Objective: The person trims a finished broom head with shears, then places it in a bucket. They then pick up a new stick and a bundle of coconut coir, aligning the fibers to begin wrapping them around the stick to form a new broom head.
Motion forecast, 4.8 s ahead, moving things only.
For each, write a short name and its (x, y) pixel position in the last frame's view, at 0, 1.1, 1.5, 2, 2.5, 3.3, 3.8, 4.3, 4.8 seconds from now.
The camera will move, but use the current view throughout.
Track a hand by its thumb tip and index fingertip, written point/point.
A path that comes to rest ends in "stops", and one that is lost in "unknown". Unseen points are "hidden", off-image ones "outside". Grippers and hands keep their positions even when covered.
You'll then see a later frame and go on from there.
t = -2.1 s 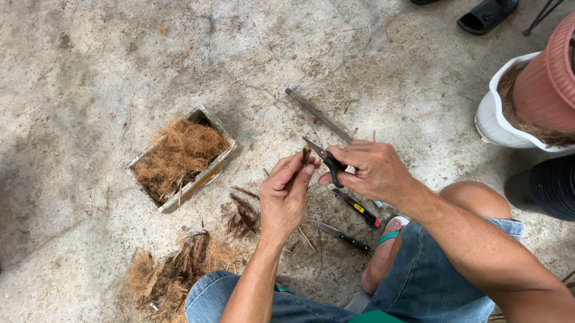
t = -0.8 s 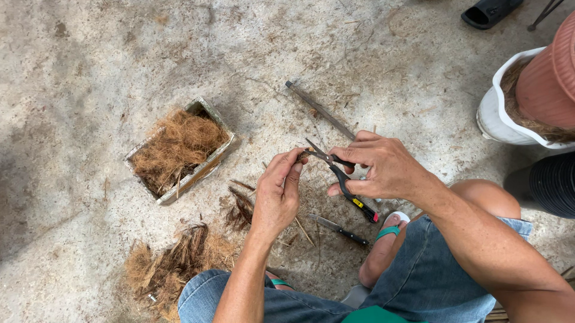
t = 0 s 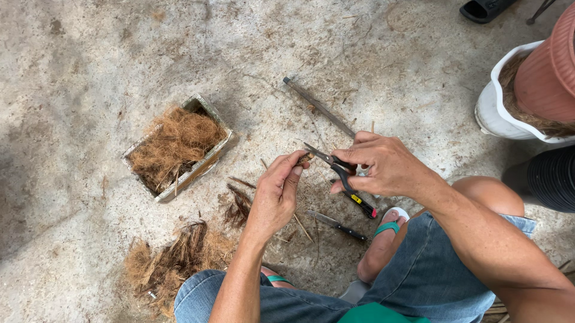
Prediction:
coir-wrapped stick: (304, 160) (316, 227) (314, 230) (312, 228) (313, 229) (309, 228) (306, 226) stops
black-handled scissors: (331, 162) (324, 147) (323, 147) (324, 150) (325, 147) (321, 156) (320, 166) (319, 167) (320, 172)
left hand: (299, 170)/(306, 153) (307, 170)/(315, 155) (309, 171)/(313, 156) (302, 168)/(312, 159) (301, 166)/(311, 148) (293, 162)/(303, 140) (283, 159)/(297, 144) (285, 158)/(301, 143) (279, 157)/(295, 143)
right hand: (339, 188)/(330, 160) (333, 160)/(328, 139) (333, 162)/(327, 137) (334, 168)/(325, 139) (338, 162)/(327, 139) (336, 167)/(323, 149) (339, 176)/(322, 155) (338, 174)/(322, 157) (330, 197)/(318, 166)

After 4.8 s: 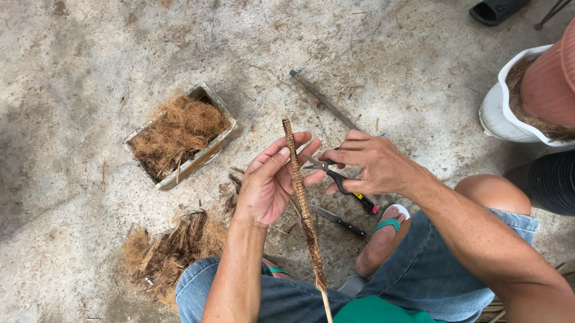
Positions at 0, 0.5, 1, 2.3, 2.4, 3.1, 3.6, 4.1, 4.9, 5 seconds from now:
coir-wrapped stick: (306, 219) (306, 221) (305, 221) (305, 220) (305, 219) (308, 221) (293, 193) (262, 157) (286, 143) (288, 141)
black-handled scissors: (324, 166) (323, 167) (323, 170) (323, 166) (326, 155) (325, 150) (340, 141) (316, 175) (309, 163) (311, 160)
left hand: (284, 149)/(301, 135) (287, 151)/(304, 138) (287, 150)/(303, 137) (285, 149)/(304, 135) (286, 150)/(304, 135) (293, 152)/(307, 135) (262, 141)/(273, 124) (238, 142)/(236, 122) (272, 146)/(272, 132) (275, 146)/(275, 132)
right hand: (334, 192)/(323, 159) (339, 171)/(324, 156) (340, 180)/(322, 161) (334, 167)/(323, 156) (338, 165)/(327, 143) (336, 162)/(328, 142) (330, 167)/(333, 133) (314, 202)/(314, 170) (304, 193)/(313, 172) (307, 185)/(311, 170)

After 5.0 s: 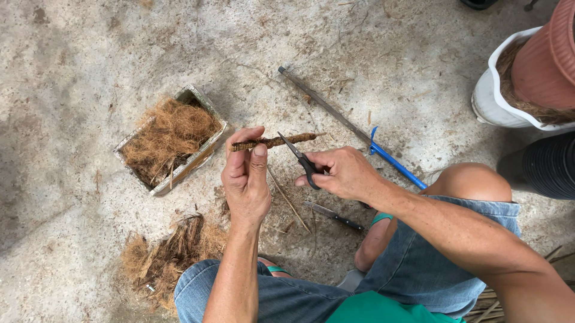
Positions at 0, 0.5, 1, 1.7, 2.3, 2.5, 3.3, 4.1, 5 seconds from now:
coir-wrapped stick: (276, 141) (280, 139) (280, 138) (277, 135) (271, 131) (267, 130) (241, 119) (246, 127) (285, 105)
black-handled scissors: (302, 159) (304, 154) (302, 153) (309, 146) (314, 141) (316, 140) (347, 96) (351, 104) (358, 162)
left hand: (263, 147)/(262, 133) (267, 147)/(268, 134) (263, 147)/(264, 134) (254, 146)/(253, 131) (240, 142)/(239, 128) (226, 144)/(225, 132) (161, 133)/(169, 139) (169, 125)/(174, 131) (304, 119)/(305, 104)
right hand: (298, 185)/(303, 169) (307, 173)/(304, 162) (301, 180)/(305, 160) (302, 171)/(310, 158) (309, 162)/(315, 155) (309, 162)/(319, 157) (331, 112)/(339, 91) (335, 124)/(334, 111) (349, 179)/(344, 152)

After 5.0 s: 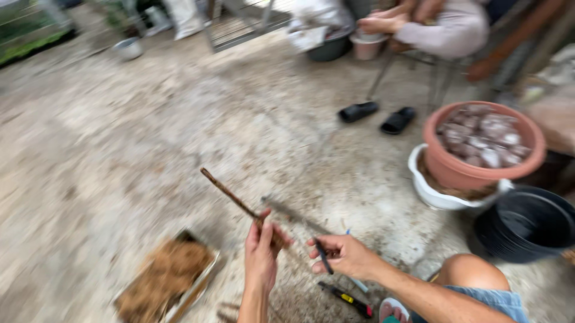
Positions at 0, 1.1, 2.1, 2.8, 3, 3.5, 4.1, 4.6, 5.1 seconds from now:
coir-wrapped stick: (254, 216) (232, 227) (490, 233) outside outside (558, 249) stops
black-handled scissors: (321, 252) (277, 220) (492, 256) outside outside outside (497, 264) (447, 299) (430, 292)
left hand: (269, 224)/(270, 213) (241, 237)/(255, 230) (217, 288)/(201, 271) (231, 294)/(221, 279) (232, 297)/(221, 281) (234, 301)/(221, 284) (225, 311)/(217, 295) outside/(229, 309) outside/(229, 316)
right hand: (316, 268)/(309, 246) (281, 244)/(272, 230) (467, 240)/(463, 236) outside outside (555, 271)/(570, 272) (485, 268)/(482, 262) (442, 300)/(452, 294) (423, 287)/(435, 280)

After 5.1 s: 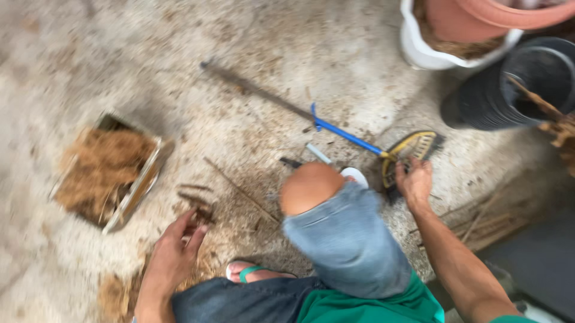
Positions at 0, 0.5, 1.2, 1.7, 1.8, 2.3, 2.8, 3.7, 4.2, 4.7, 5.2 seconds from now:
short thin bamboo stick: (242, 190) (242, 190) (242, 190) (242, 190) (242, 190) (242, 190) (227, 195) (148, 210) (158, 197) (166, 187) (273, 114)
left hand: (203, 228)/(192, 210) (192, 235)/(180, 217) (188, 246)/(177, 228) (182, 256)/(172, 236) (180, 258)/(169, 238) (174, 265)/(162, 247) (178, 260)/(165, 243) (155, 227)/(159, 219) (160, 211)/(166, 206) (164, 202)/(171, 189) (193, 191)/(179, 171)
right hand: (399, 161)/(411, 154) (375, 87)/(373, 72) (318, 156)/(312, 139) (274, 204)/(275, 199) (261, 208)/(264, 203) (259, 210)/(266, 205) (249, 218)/(252, 214) (218, 241)/(208, 239) (230, 234)/(224, 234) (227, 230)/(226, 227) (273, 156)/(273, 155)

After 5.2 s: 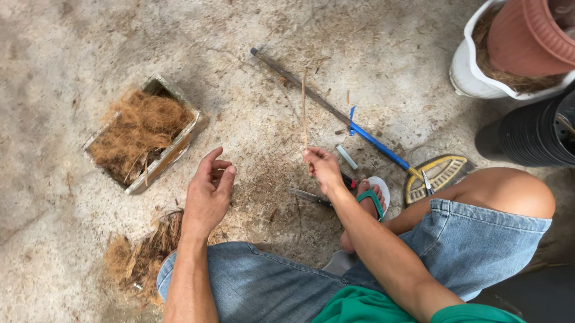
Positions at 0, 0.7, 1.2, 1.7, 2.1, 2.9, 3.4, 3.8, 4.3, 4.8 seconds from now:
short thin bamboo stick: (305, 112) (352, 96) stops
long pointed bamboo stick: hidden hidden hidden (505, 252) (471, 213) (461, 129) (234, 139) (205, 130) (193, 134) (203, 125)
left hand: (234, 170)/(222, 149) (276, 188)/(273, 167) (313, 190)/(310, 171) (327, 195)/(324, 178) (337, 200)/(333, 183) (337, 174)/(319, 147) (147, 181)/(159, 164) (103, 163)/(117, 148) (103, 164)/(111, 153) (111, 148)/(113, 134)
right hand: (304, 151)/(303, 151) (338, 152)/(331, 142) (509, 224)/(507, 216) (495, 255)/(499, 258) (475, 216)/(471, 215) (464, 131)/(463, 134) (266, 163)/(269, 178) (326, 95)/(326, 90) (334, 83)/(326, 71) (331, 94)/(337, 86)

